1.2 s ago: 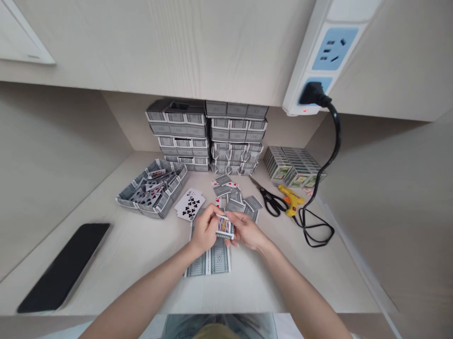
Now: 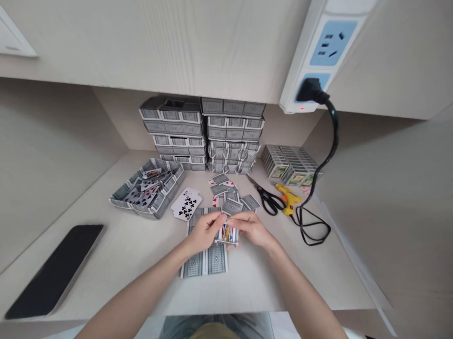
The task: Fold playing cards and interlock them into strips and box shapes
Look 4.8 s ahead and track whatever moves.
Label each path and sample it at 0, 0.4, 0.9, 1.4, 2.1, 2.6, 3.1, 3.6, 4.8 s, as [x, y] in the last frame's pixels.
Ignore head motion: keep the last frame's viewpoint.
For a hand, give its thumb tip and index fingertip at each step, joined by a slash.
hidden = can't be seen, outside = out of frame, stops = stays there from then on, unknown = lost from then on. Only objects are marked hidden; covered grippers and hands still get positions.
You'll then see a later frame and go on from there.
folded face-card square with grey back: [227, 233] [225, 232] [220, 216] [219, 213] [222, 221] [225, 205] [228, 210] [225, 213] [229, 218]
left hand: [226, 218]/[220, 231] [225, 214]/[223, 226] [217, 209]/[213, 219] [213, 208]/[218, 199] [215, 214]/[226, 208] [209, 205]/[210, 200] [224, 222]/[220, 221] [222, 226]/[221, 225] [228, 229]/[227, 224]
right hand: [229, 223]/[226, 231] [226, 217]/[226, 229] [223, 216]/[223, 213] [224, 216]/[224, 215] [226, 219]/[224, 213] [238, 205]/[239, 202] [238, 207]/[235, 201] [227, 214]/[228, 203] [224, 218]/[222, 215]

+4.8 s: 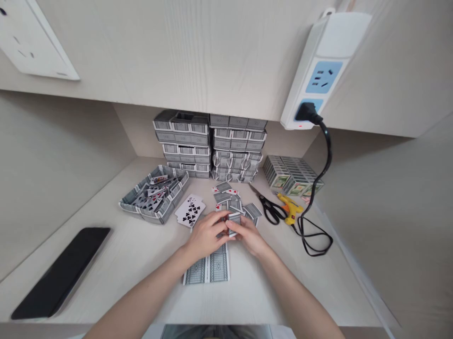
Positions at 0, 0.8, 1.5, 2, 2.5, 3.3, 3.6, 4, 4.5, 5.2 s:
folded face-card square with grey back: [232, 224] [231, 222] [223, 218] [227, 217] [227, 217] [226, 216] [227, 216] [224, 219] [223, 224] [219, 212]
left hand: [231, 236]/[230, 230] [230, 232]/[234, 224] [224, 228]/[227, 208] [226, 229]/[228, 211] [223, 226]/[228, 209] [225, 225]/[227, 208] [225, 227]/[229, 210] [221, 215]/[219, 219] [222, 212]/[219, 227] [218, 211]/[216, 215]
right hand: [228, 224]/[226, 221] [227, 233]/[226, 215] [231, 219]/[231, 211] [234, 220]/[234, 214] [234, 219]/[234, 217] [229, 223]/[231, 214] [230, 223]/[232, 220] [222, 228]/[225, 222] [219, 234]/[222, 230] [232, 216]/[229, 220]

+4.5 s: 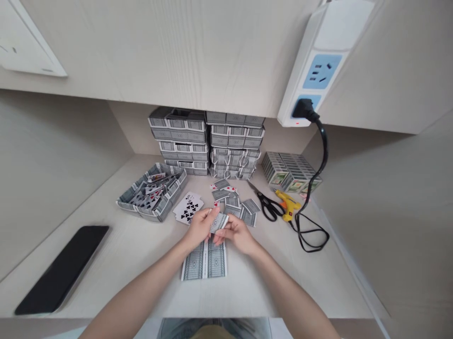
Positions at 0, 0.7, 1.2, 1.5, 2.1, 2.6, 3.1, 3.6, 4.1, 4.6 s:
folded face-card square with grey back: [219, 222] [216, 210] [233, 205] [243, 201] [241, 202] [236, 204] [237, 204] [237, 204] [224, 206] [220, 205]
ten of clubs card: [189, 208] [189, 208] [189, 208] [195, 203] [197, 201] [203, 201] [224, 212] [253, 195] [241, 195] [229, 205]
left hand: [219, 210]/[216, 224] [215, 209]/[214, 213] [207, 209]/[205, 209] [200, 209]/[192, 205] [199, 208]/[196, 197] [205, 207]/[206, 194] [222, 221]/[227, 207] [222, 221]/[226, 209] [225, 218]/[226, 206] [224, 219]/[222, 213]
right hand: [216, 232]/[219, 228] [229, 214]/[227, 218] [232, 213]/[235, 220] [242, 206]/[244, 214] [242, 205]/[240, 213] [240, 206]/[238, 216] [229, 216]/[229, 223] [255, 201]/[254, 203] [246, 203]/[245, 203] [241, 207]/[238, 208]

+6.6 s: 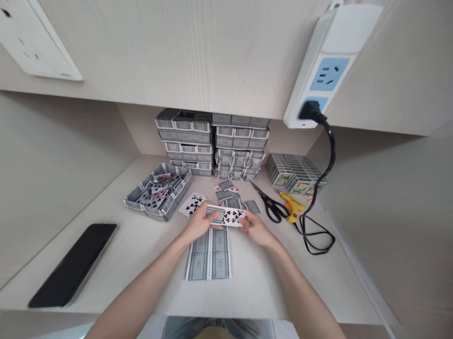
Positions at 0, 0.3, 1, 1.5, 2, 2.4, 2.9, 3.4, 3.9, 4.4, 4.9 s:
folded face-card square with grey back: [215, 215] [217, 215] [218, 214] [207, 204] [207, 204] [204, 202] [203, 204] [204, 202] [205, 204] [202, 201] [206, 207]
ten of clubs card: [233, 218] [232, 218] [232, 216] [223, 205] [222, 204] [220, 202] [220, 203] [221, 201] [223, 202] [221, 200] [221, 208]
folded grey card square: [234, 218] [234, 218] [234, 218] [234, 218] [235, 215] [238, 210] [239, 210] [240, 210] [239, 212] stops
left hand: [223, 211]/[216, 209] [225, 213]/[218, 211] [225, 214]/[220, 208] [216, 204]/[209, 201] [207, 197]/[206, 199] [209, 199]/[205, 198] [208, 198]/[204, 198] [213, 203]/[206, 199] [214, 203]/[207, 198] [211, 201]/[205, 196] [215, 206]/[209, 201]
right hand: [237, 219]/[238, 218] [234, 220]/[235, 219] [234, 217]/[234, 221] [240, 210]/[239, 212] [233, 222]/[237, 203] [235, 219]/[239, 202] [236, 217]/[240, 202] [237, 217]/[241, 201] [237, 218]/[240, 200] stops

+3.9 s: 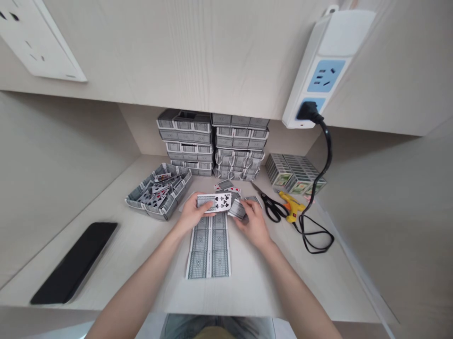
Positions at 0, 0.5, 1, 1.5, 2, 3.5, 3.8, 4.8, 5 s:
folded face-card square with grey back: [205, 203] [202, 200] [205, 206] [203, 205] [206, 208] [220, 212] [224, 207] [229, 202] [229, 201]
ten of clubs card: [222, 202] [220, 199] [221, 207] [219, 209] [219, 210] hidden hidden hidden hidden
black clubs number card: [193, 203] [193, 203] [193, 203] [193, 203] [193, 203] [193, 203] [202, 202] stops
left hand: [214, 202]/[207, 197] [211, 201]/[205, 195] [214, 205]/[209, 200] [213, 206]/[207, 201] [214, 207]/[208, 202] [207, 197]/[216, 203] [204, 207]/[202, 197] [203, 202]/[199, 190] [207, 201]/[203, 191]
right hand: [237, 217]/[239, 200] [236, 218]/[239, 200] [236, 219]/[237, 201] [235, 221]/[238, 200] [234, 224]/[238, 202] [229, 225]/[231, 206] [232, 220]/[237, 201] [235, 216]/[242, 200] [234, 215]/[242, 200]

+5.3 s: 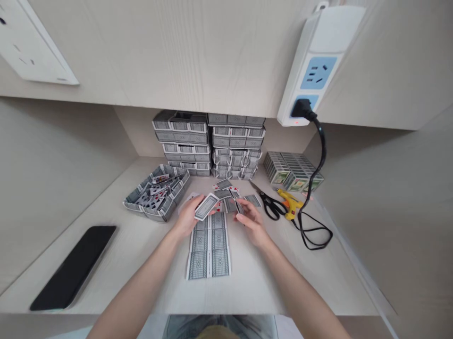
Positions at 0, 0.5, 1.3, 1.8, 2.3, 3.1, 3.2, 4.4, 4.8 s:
folded face-card square with grey back: [229, 204] [227, 205] [210, 207] [204, 202] [203, 202] [205, 204] [204, 204] [210, 207] [204, 203]
folded grey card square: [238, 207] [233, 213] [225, 217] [220, 203] [220, 204] [220, 211] [221, 210] [226, 212] [220, 204]
black clubs number card: [206, 207] [217, 211] [239, 202] [244, 200] [239, 208] [239, 217] [238, 216] [239, 216] [235, 205]
left hand: [206, 197]/[213, 200] [211, 201]/[219, 218] [216, 209]/[217, 206] [209, 200]/[209, 198] [209, 199]/[208, 197] [213, 205]/[208, 202] [214, 206]/[207, 202] [221, 210]/[215, 206] [212, 203]/[208, 200]
right hand: [238, 216]/[236, 202] [232, 225]/[233, 206] [247, 205]/[251, 200] [248, 203]/[250, 201] [241, 207]/[242, 205] [240, 217]/[237, 216] [239, 217]/[237, 216] [238, 210]/[239, 212] [247, 212]/[253, 205]

